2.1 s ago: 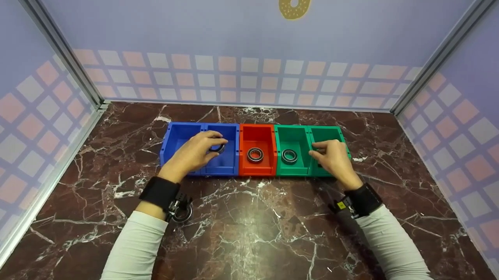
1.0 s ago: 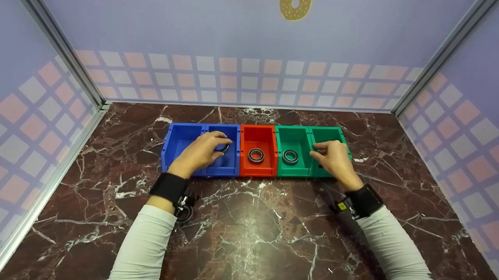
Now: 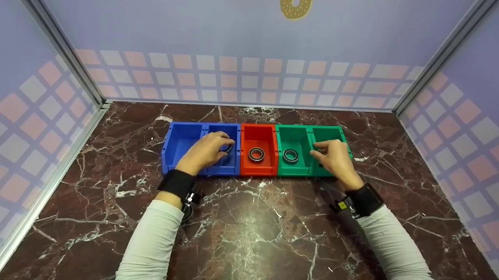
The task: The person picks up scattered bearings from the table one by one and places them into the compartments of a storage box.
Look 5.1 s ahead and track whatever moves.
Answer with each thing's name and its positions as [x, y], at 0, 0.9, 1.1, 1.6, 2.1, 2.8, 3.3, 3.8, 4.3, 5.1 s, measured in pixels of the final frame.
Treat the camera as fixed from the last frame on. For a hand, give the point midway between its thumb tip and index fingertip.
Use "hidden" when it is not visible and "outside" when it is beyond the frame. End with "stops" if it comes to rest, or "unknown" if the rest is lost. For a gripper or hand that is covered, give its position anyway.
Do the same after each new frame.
left hand: [228, 146] [229, 148] [229, 149] [228, 152] [227, 154] [226, 154] [225, 154] [225, 155] [227, 153] [220, 155]

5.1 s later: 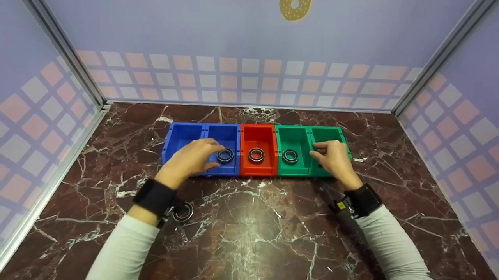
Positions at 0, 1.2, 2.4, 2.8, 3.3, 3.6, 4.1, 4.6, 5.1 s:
left hand: [220, 155] [191, 201] [190, 211] [190, 213] [189, 212] [189, 213] [188, 210] [187, 206] [185, 202]

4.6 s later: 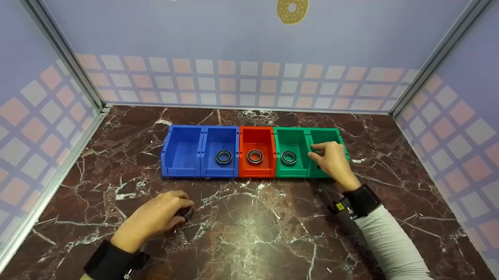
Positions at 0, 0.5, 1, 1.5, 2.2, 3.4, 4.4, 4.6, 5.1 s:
black ball bearing: [182, 212] [182, 208] [182, 203] [181, 197] [181, 190] [179, 180] [178, 172] [178, 169] [178, 165]
left hand: [186, 208] [184, 204] [186, 200] [187, 195] [185, 188] [184, 178] [181, 169] [181, 167] [182, 162]

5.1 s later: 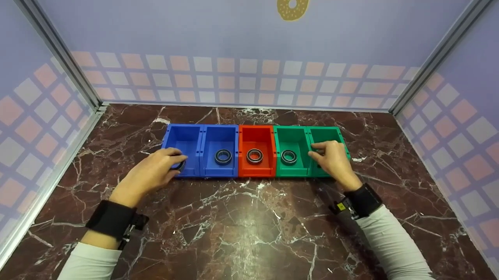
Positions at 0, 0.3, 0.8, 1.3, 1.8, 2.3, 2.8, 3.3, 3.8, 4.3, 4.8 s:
black ball bearing: [177, 165] [177, 162] [179, 160] [180, 156] [181, 155] [184, 154] [185, 153] [186, 153] [187, 155] stops
left hand: [180, 162] [180, 160] [182, 157] [184, 154] [185, 152] [186, 151] [187, 149] [189, 150] stops

